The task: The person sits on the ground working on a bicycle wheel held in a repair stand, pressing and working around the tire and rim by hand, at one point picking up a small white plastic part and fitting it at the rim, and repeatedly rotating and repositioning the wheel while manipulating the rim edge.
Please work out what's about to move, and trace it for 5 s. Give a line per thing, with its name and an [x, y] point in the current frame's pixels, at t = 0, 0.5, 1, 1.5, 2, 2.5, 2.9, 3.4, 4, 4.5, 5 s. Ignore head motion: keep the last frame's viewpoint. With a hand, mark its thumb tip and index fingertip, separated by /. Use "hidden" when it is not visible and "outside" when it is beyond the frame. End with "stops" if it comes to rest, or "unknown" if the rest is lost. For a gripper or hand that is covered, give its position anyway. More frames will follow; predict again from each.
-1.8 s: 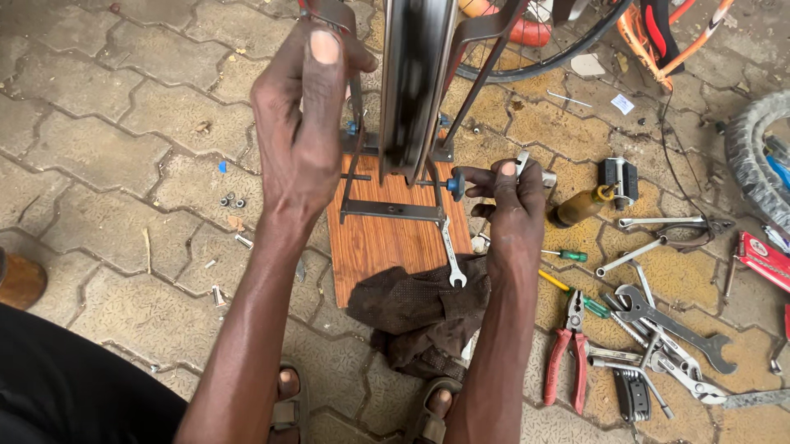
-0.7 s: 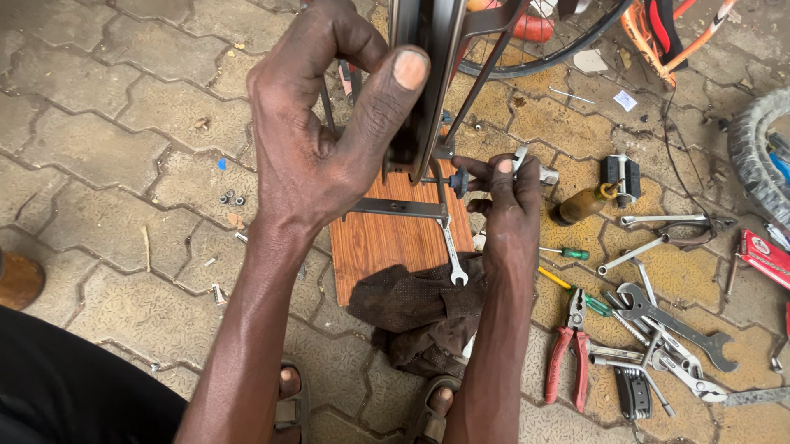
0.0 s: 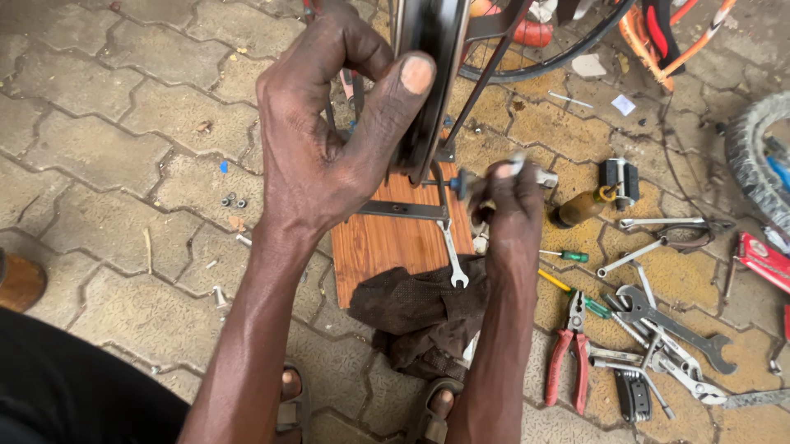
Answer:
black bicycle wheel without tire: [428, 68] [431, 71] [429, 70] [429, 71] [426, 66] [426, 66] [426, 64] outside outside outside outside
round silver spoke key: [516, 164] [518, 165] [527, 167] [520, 171] [505, 167] [500, 164] [500, 163] [515, 160] [508, 135] [505, 71] hidden
left hand: [418, 75]/[384, 94] [416, 59]/[381, 55] [318, 45]/[385, 95] [397, 119]/[380, 130] [408, 116]/[417, 65] [400, 160]/[384, 161] [377, 104]/[377, 125] [416, 131]/[391, 143] [403, 151]/[389, 161] [410, 65]/[403, 105] [503, 5]/outside
right hand: [506, 165]/[492, 176] [506, 165]/[495, 174] [514, 165]/[502, 175] [505, 168]/[497, 174] [484, 175]/[485, 175] [454, 194]/[480, 170] [451, 193]/[478, 169] [494, 166]/[491, 164] [486, 156]/[523, 128] [477, 97]/[525, 32] outside

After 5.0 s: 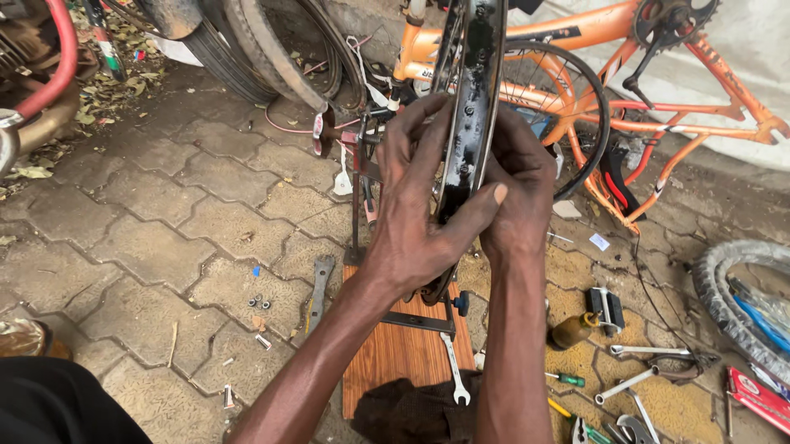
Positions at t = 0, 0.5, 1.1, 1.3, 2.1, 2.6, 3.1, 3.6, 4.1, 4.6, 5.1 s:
black bicycle wheel without tire: [469, 130] [472, 127] [471, 140] [469, 145] [468, 149] [472, 136] [475, 139] [467, 144] [474, 148] [462, 151] [473, 141]
round silver spoke key: hidden hidden [459, 108] hidden hidden hidden hidden hidden [451, 135] hidden hidden
left hand: [493, 202]/[449, 111] [496, 197]/[437, 96] [436, 104]/[460, 123] [464, 111]/[462, 158] [403, 159]/[409, 117] [496, 214]/[438, 112] [487, 214]/[440, 116] [496, 213]/[443, 116] [430, 127]/[458, 145] [418, 131]/[423, 113] [486, 205]/[439, 117]
right hand: [472, 148]/[481, 110] [482, 128]/[486, 93] [461, 134]/[478, 129] [460, 154]/[482, 131] [461, 131]/[467, 118] [495, 163]/[501, 138] [465, 156]/[473, 127] [468, 152]/[474, 119] [472, 152]/[474, 136] [454, 144]/[467, 124] [486, 173]/[498, 149]

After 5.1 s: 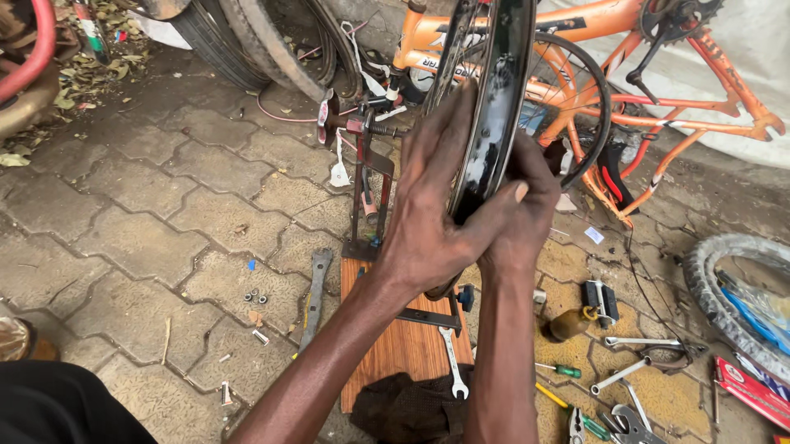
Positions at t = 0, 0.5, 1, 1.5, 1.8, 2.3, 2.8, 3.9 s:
black bicycle wheel without tire: [489, 130] [493, 124] [493, 126] [485, 141] [487, 141] [485, 146] [484, 143] [490, 143]
round silver spoke key: hidden hidden hidden [476, 89] [469, 114] [474, 115] hidden hidden
left hand: [504, 195]/[459, 102] [509, 185]/[457, 90] [502, 166]/[453, 101] [472, 93]/[493, 144] [432, 95]/[481, 126] [451, 108]/[478, 127] [468, 204]/[436, 122] [499, 219]/[471, 141]
right hand: [498, 163]/[510, 138] [504, 143]/[513, 107] [488, 154]/[505, 119] [484, 139]/[510, 95] [464, 138]/[490, 99] [478, 138]/[494, 128] [476, 161]/[475, 142] [493, 164]/[496, 134]

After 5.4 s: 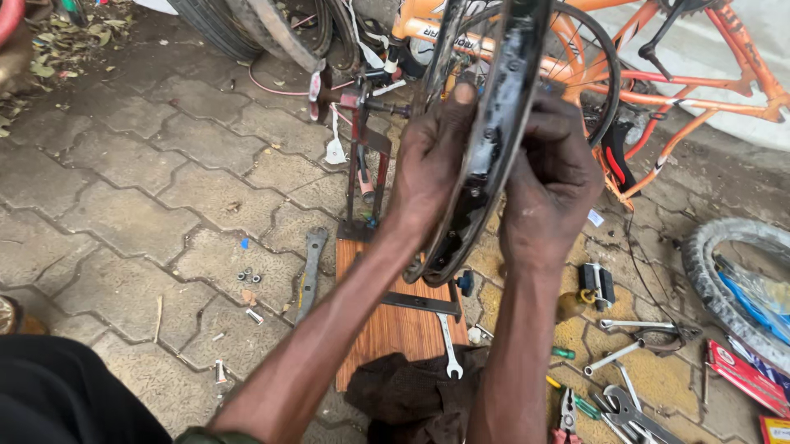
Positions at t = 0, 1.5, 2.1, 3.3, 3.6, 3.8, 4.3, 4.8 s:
round silver spoke key: hidden [472, 101] [484, 44] [474, 87] [472, 96] [472, 98] [535, 97] [584, 97]
left hand: [454, 97]/[482, 124] [452, 103]/[480, 83] [472, 56]/[504, 102] [521, 148]/[476, 48] [496, 130]/[471, 63] [452, 93]/[487, 83] [472, 61]/[480, 102] [497, 169]/[471, 72]
right hand: [498, 130]/[508, 115] [494, 110]/[507, 89] [491, 101]/[503, 87] [509, 129]/[521, 106] [498, 105]/[506, 82] [496, 110]/[507, 89] [487, 116]/[497, 104] [569, 103]/[572, 109]

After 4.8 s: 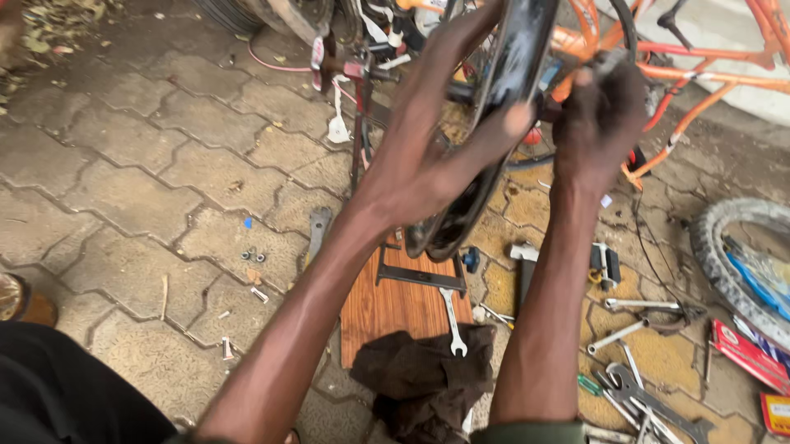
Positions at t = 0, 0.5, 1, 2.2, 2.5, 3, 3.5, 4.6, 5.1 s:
black bicycle wheel without tire: [496, 99] [475, 125] [478, 142] [471, 136] [477, 137] [477, 139] [472, 133] [484, 91] [496, 76]
round silver spoke key: [600, 62] [586, 63] [584, 72] hidden hidden hidden [576, 75] [509, 181] [496, 169]
left hand: [510, 133]/[483, 30] [382, 155]/[406, 169] [445, 174]/[435, 125] [394, 171]/[409, 183] [455, 201]/[426, 208] [442, 172]/[431, 186] [451, 218]/[424, 228] [447, 226]/[428, 231] [462, 188]/[457, 181]
right hand: [583, 69]/[586, 76] [561, 70]/[573, 80] [558, 70]/[567, 81] [564, 71]/[564, 80] [564, 71]/[566, 83] [562, 72]/[567, 83] [561, 70]/[570, 86] [482, 200]/[499, 186] [477, 187]/[505, 141]

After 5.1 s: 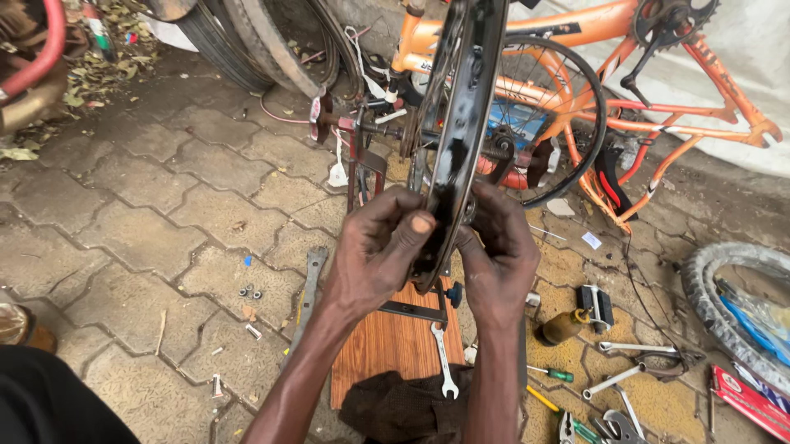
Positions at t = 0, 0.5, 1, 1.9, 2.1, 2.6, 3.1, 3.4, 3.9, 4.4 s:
black bicycle wheel without tire: [463, 130] [467, 119] [470, 120] [463, 140] [461, 140] [464, 135] [478, 124] [475, 127] [475, 122] [467, 133]
round silver spoke key: [470, 210] [460, 159] [449, 103] hidden hidden [522, 94] [494, 101] [479, 105] [453, 111] hidden
left hand: [436, 226]/[433, 220] [497, 191]/[451, 89] [485, 169]/[425, 79] [454, 97]/[479, 118] [411, 115]/[430, 103] [487, 218]/[445, 143] [513, 173]/[453, 80] [504, 177]/[455, 81] [469, 144]/[445, 88] [458, 82]/[477, 137]
right hand: [454, 226]/[477, 185] [470, 137]/[470, 116] [471, 120]/[475, 89] [448, 140]/[478, 96] [449, 122]/[475, 96] [515, 117]/[519, 94] [508, 123]/[486, 117] [495, 130]/[484, 106] [457, 114]/[468, 90] [451, 145]/[467, 134]

